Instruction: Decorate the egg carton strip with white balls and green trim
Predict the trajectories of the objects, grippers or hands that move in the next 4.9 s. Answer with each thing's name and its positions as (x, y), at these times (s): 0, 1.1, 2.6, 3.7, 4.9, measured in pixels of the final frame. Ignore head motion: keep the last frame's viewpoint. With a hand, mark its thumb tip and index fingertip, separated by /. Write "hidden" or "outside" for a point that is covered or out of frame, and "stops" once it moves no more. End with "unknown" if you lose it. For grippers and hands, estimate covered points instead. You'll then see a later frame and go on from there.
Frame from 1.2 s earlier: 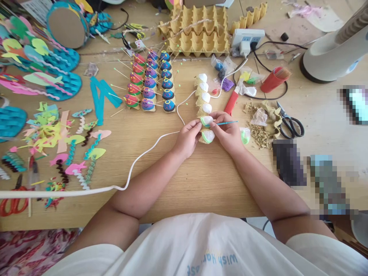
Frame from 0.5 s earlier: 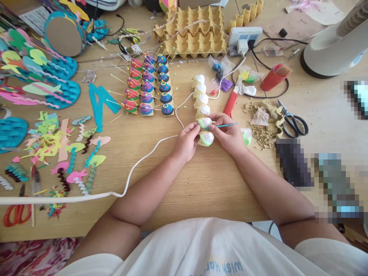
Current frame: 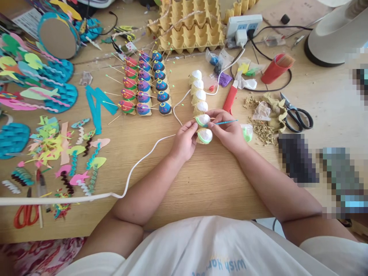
left hand: (198, 122)/(201, 119) (196, 120)/(199, 117) (198, 121)/(199, 118) (195, 122)/(198, 118) (193, 122)/(198, 112)

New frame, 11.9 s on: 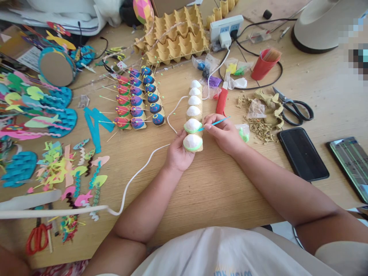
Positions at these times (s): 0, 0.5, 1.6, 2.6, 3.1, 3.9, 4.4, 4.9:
left hand: (188, 130)/(190, 125) (188, 129)/(189, 120) (188, 128)/(190, 122) (188, 130)/(189, 116) (189, 132)/(190, 117) (189, 132)/(191, 118) (187, 133)/(191, 121) (187, 132)/(192, 121)
right hand: (203, 126)/(207, 127) (201, 129)/(208, 130) (201, 129)/(209, 131) (209, 120)/(213, 122) (210, 118)/(215, 122) (208, 120)/(212, 122) (208, 122)/(211, 124) (206, 124)/(210, 125)

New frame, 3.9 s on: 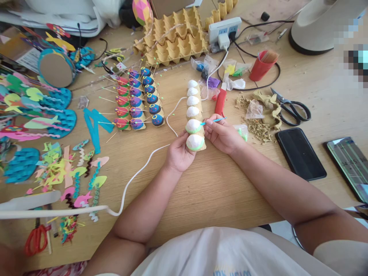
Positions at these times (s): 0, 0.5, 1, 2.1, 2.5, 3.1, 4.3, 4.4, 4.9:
egg carton strip with white balls: (194, 113) (190, 109) (189, 108) (187, 105) (187, 103) stops
left hand: (188, 133)/(190, 119) (186, 134)/(190, 122) (186, 133)/(191, 121) (187, 133)/(191, 123) (188, 134)/(191, 122) (188, 134)/(192, 123) (189, 135)/(191, 132) stops

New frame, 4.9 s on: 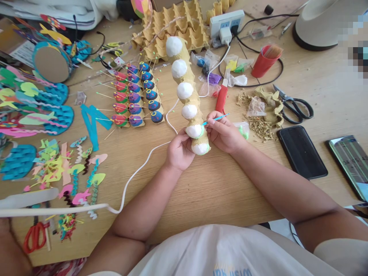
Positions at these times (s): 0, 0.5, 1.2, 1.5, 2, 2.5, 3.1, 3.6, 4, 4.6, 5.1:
egg carton strip with white balls: (188, 98) (188, 98) (187, 99) (189, 100) (190, 101) (189, 101) (190, 102) (191, 108) (190, 102) (193, 102) (191, 100)
left hand: (189, 133)/(191, 130) (189, 133)/(190, 130) (187, 130)/(190, 120) (187, 131)/(191, 122) (187, 131)/(190, 125) (187, 130)/(190, 124) (186, 131)/(191, 122) (190, 131)/(191, 122) (191, 132)/(192, 127) (192, 130)/(192, 128) (189, 124)/(194, 130)

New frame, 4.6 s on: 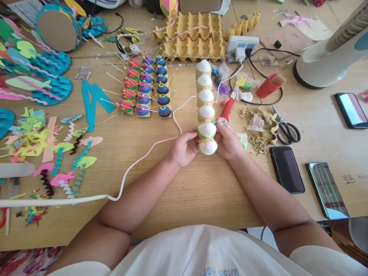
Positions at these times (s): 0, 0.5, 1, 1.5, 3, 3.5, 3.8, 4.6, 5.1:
left hand: (198, 131)/(199, 130) (197, 125)/(201, 131) (197, 124)/(198, 133) (198, 125)/(199, 134) (201, 129)/(202, 133) (203, 129)/(203, 131) (204, 129)/(204, 129) (205, 130)/(203, 136) (202, 126)/(199, 137)

